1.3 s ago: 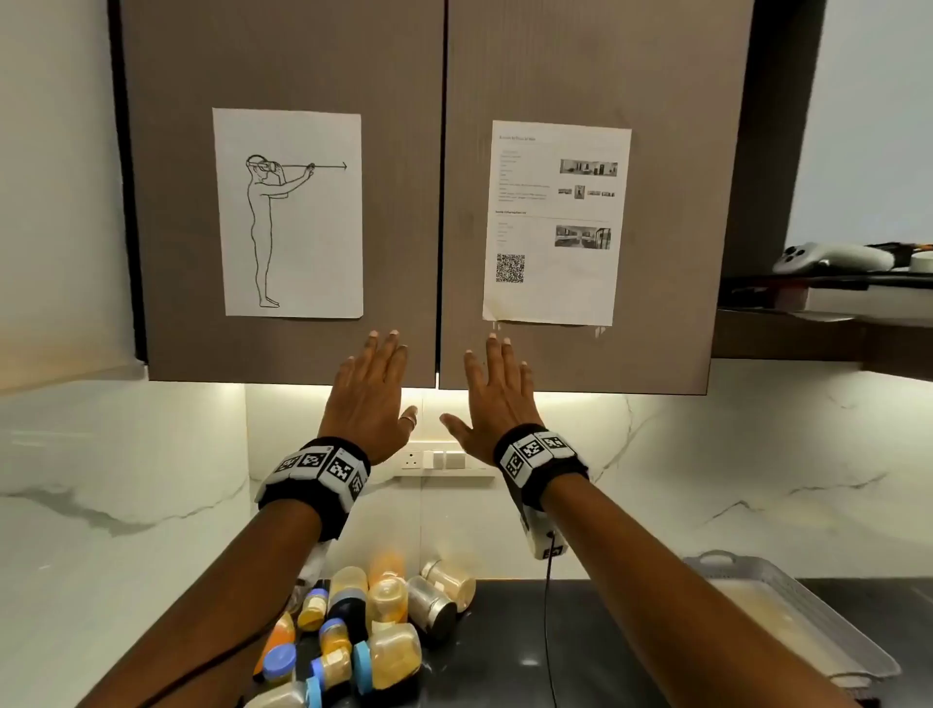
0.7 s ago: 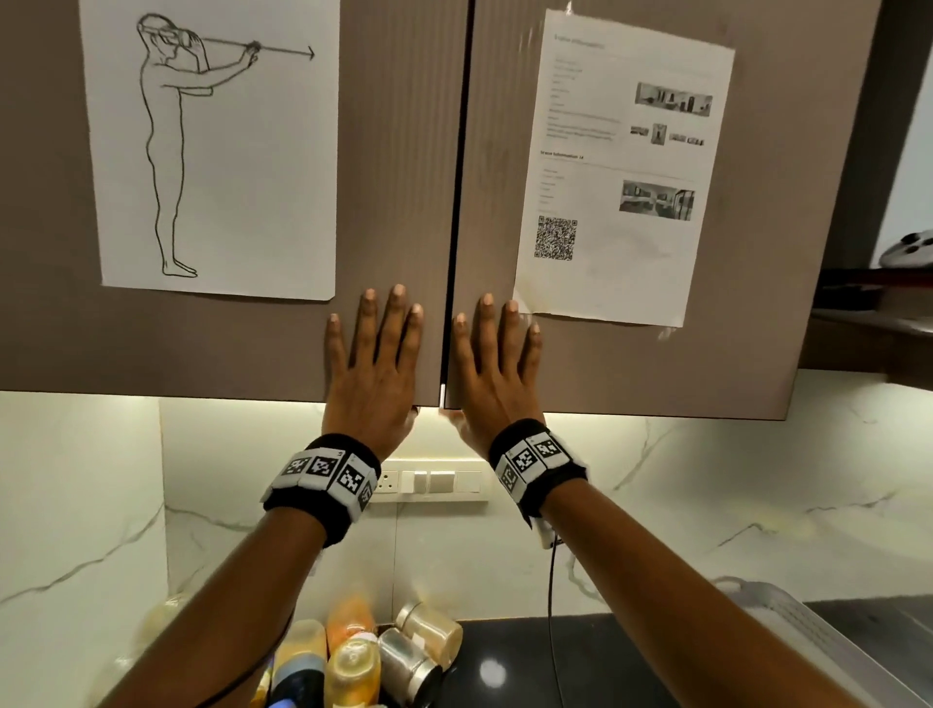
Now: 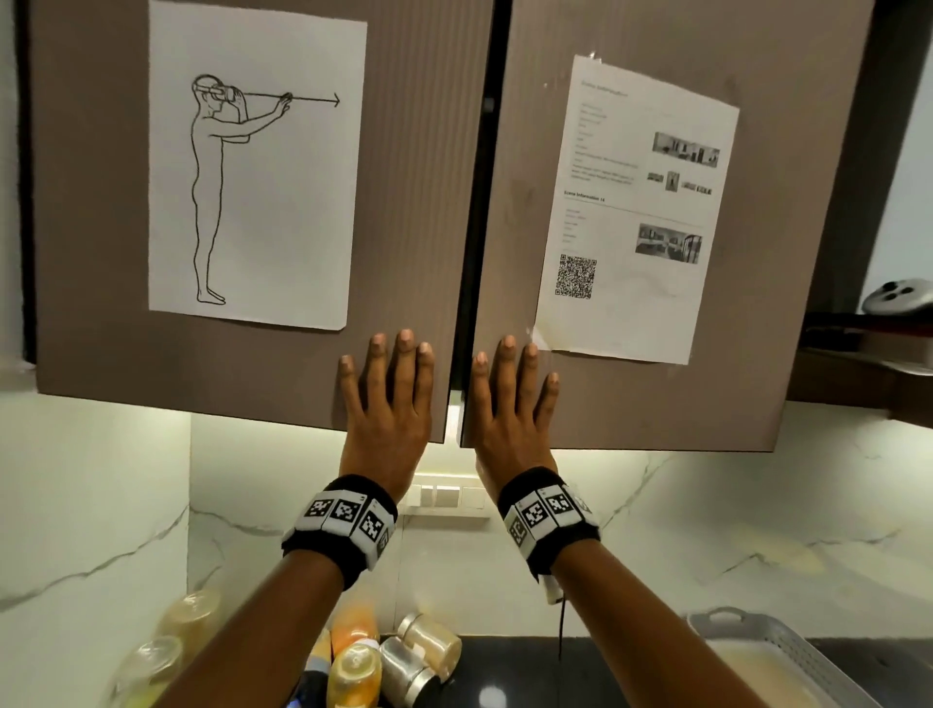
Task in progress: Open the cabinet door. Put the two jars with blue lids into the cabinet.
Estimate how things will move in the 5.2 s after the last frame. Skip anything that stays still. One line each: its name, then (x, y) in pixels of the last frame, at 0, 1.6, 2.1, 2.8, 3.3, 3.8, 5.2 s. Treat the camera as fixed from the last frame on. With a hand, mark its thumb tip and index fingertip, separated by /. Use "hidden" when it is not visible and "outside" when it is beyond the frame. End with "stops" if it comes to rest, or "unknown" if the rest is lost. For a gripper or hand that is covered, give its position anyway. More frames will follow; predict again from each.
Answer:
brown cabinet door with figure drawing: (262, 212) hidden hidden (93, 222) stops
brown cabinet door with printed QR sheet: (663, 226) hidden hidden outside hidden hidden hidden

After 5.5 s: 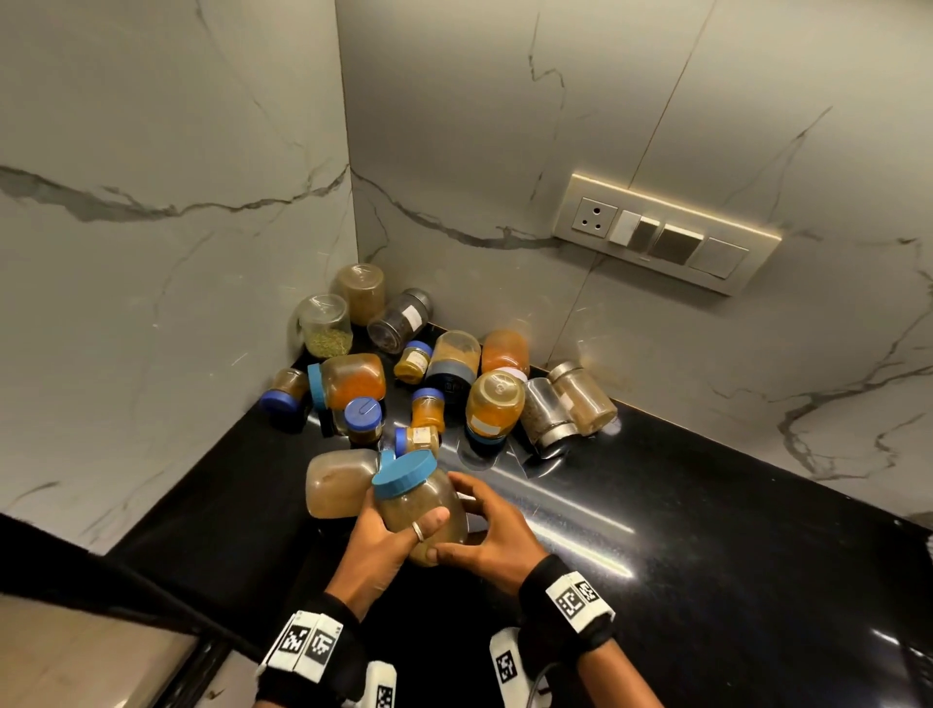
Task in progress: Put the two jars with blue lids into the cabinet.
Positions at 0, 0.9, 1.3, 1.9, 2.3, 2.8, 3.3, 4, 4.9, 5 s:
blue-lidded jar of tan powder: (418, 502) (286, 490) (272, 494) (289, 422) (415, 154) outside outside outside outside outside
blue-lidded jar of red-orange powder: (347, 381) (341, 382) (337, 386) (426, 318) outside hidden outside outside outside outside
left hand: (445, 518)/(414, 469) (301, 493)/(269, 465) (285, 491)/(252, 465) (317, 424)/(275, 376) (453, 199)/(398, 42) unknown
right hand: (432, 554)/(446, 476) (339, 393)/(344, 357) (338, 399)/(320, 358) (395, 340)/(444, 270) (656, 58)/outside unknown

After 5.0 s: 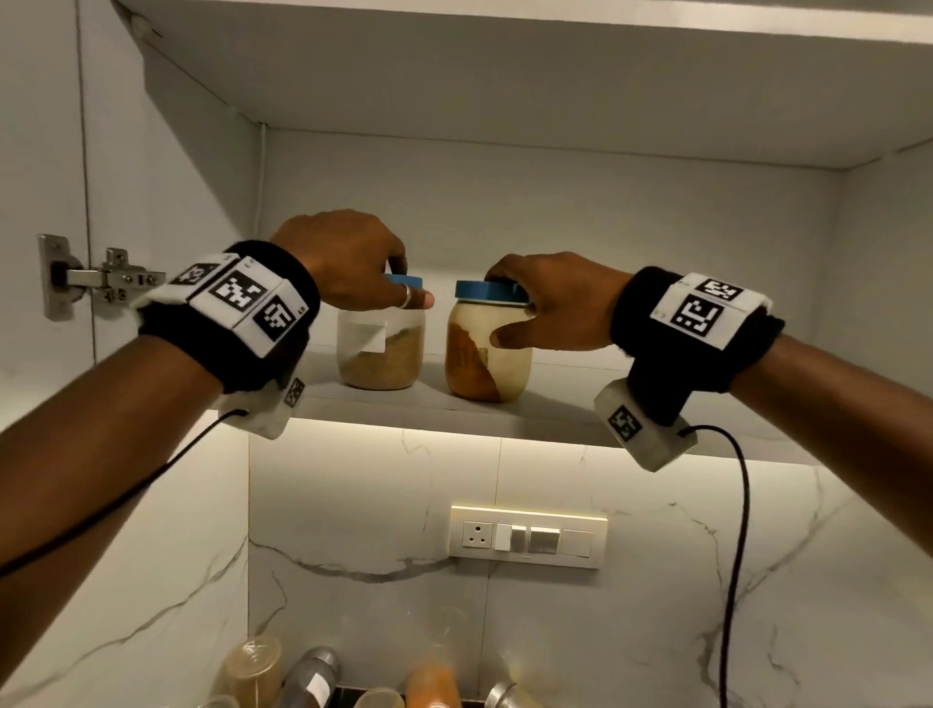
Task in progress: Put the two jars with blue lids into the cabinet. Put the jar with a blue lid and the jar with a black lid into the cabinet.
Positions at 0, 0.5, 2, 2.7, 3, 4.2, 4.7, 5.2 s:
blue-lidded jar of tan powder: (382, 334) (381, 332) (245, 319) (237, 317) (233, 315) hidden hidden hidden
blue-lidded jar of red-orange powder: (490, 342) (473, 335) (283, 315) (282, 308) (282, 308) hidden hidden hidden
left hand: (431, 299)/(396, 277) (393, 303)/(400, 274) (242, 275)/(239, 262) unknown
right hand: (491, 335)/(491, 286) (480, 331)/(469, 282) (279, 307)/(274, 275) (275, 287)/(254, 231) (275, 235)/(277, 194) outside outside outside

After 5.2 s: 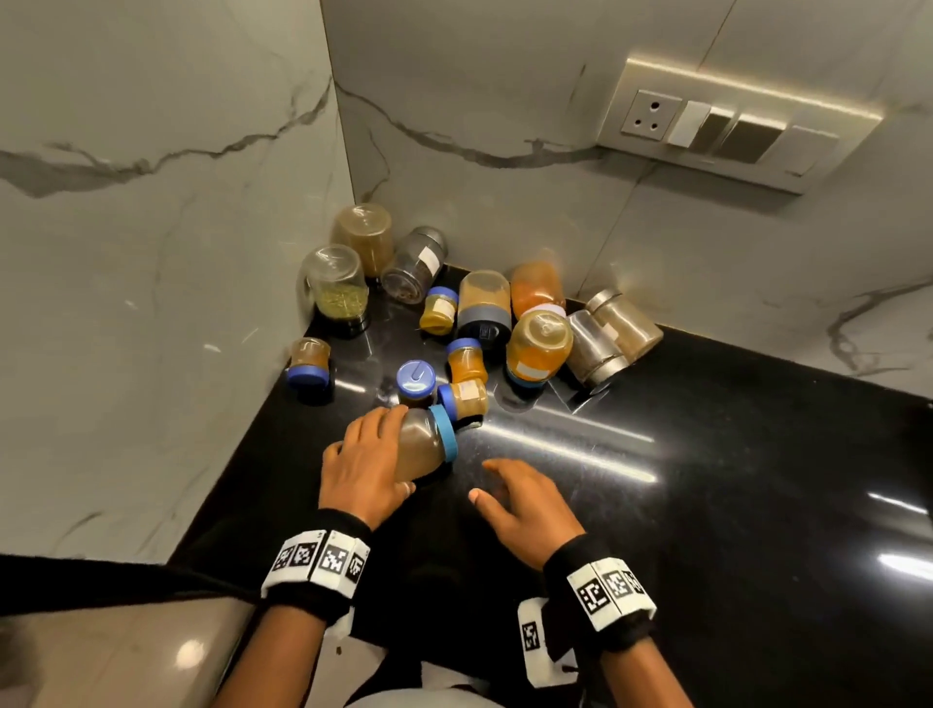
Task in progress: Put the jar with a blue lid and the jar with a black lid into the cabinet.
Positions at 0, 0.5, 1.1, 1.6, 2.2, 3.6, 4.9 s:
blue-lidded jar of brown powder with white label: (417, 442) (457, 466) (510, 508) (459, 525) (396, 487) (350, 446) (359, 449)
left hand: (420, 488)/(402, 404) (429, 457)/(464, 470) (481, 501)/(489, 480) (466, 540)/(447, 458) (405, 496)/(357, 443) (351, 450)/(300, 425) (358, 449)/(308, 426)
right hand: (472, 492)/(482, 460) (497, 473)/(510, 423) (486, 537)/(535, 425) (451, 585)/(467, 451) (495, 469)/(502, 437) (404, 309)/(419, 293) (470, 345)/(462, 277)

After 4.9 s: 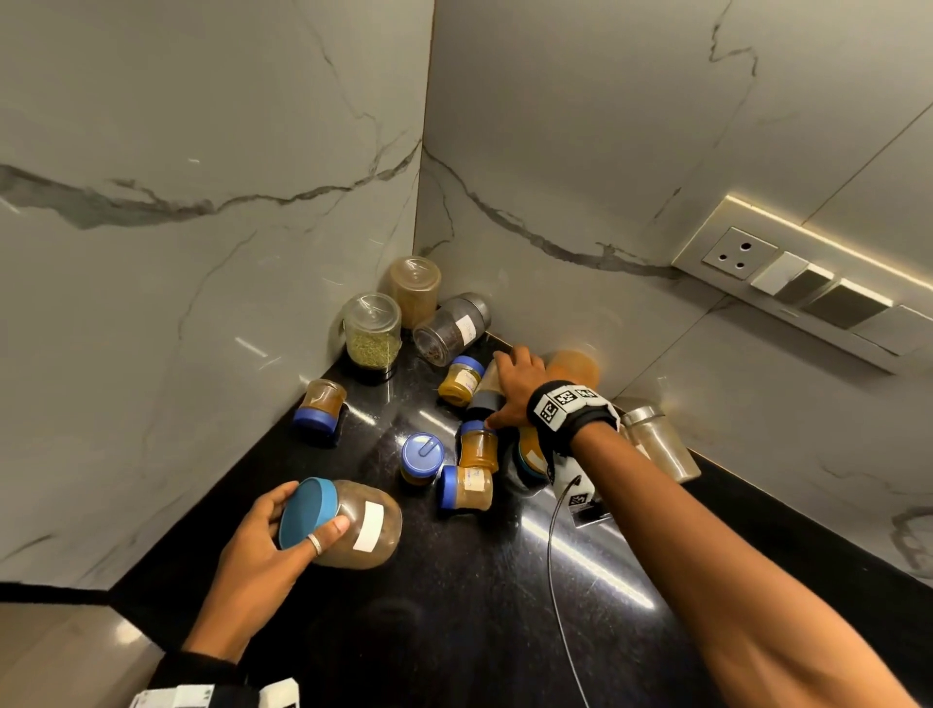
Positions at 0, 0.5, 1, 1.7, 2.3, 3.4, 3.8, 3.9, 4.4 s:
blue-lidded jar of brown powder with white label: (343, 523) (341, 525) (326, 494) hidden hidden hidden hidden hidden hidden
black-lidded jar of beige powder: (496, 385) (518, 394) (553, 436) hidden hidden outside outside outside outside
left hand: (340, 525)/(298, 480) (341, 537)/(299, 485) (328, 529)/(292, 434) unknown
right hand: (490, 430)/(499, 355) (499, 459)/(562, 346) (515, 524)/(630, 400) unknown

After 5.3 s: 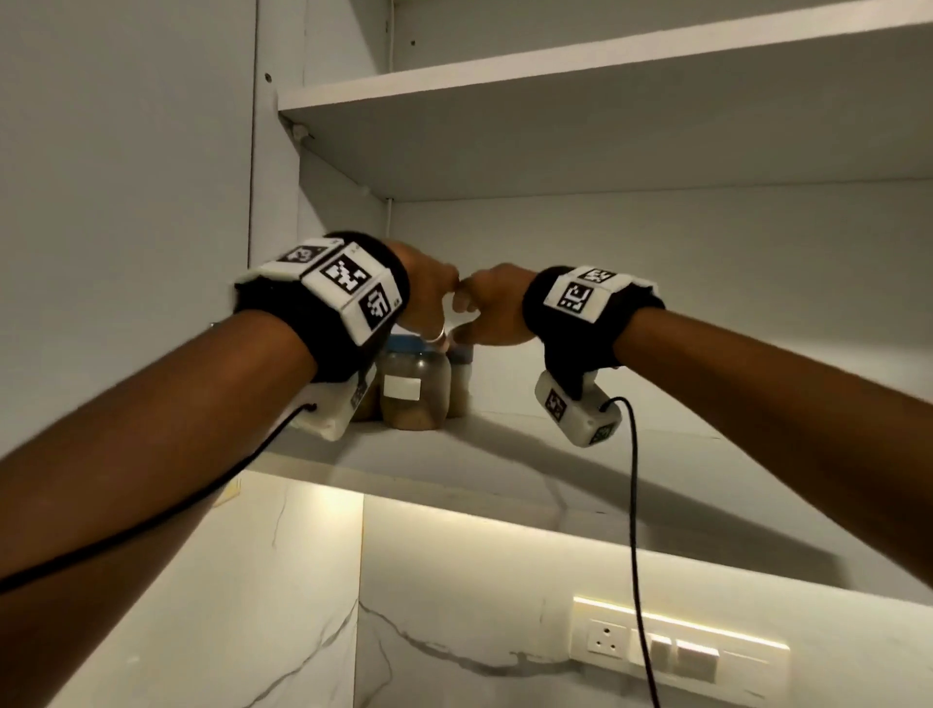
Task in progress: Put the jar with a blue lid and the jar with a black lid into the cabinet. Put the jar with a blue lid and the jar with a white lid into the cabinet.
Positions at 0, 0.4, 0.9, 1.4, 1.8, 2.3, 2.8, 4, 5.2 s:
left hand: (446, 342)/(453, 289) (554, 450)/(572, 342) outside outside outside outside outside outside outside
right hand: (453, 335)/(457, 306) (536, 419)/(509, 351) outside outside outside outside outside outside outside

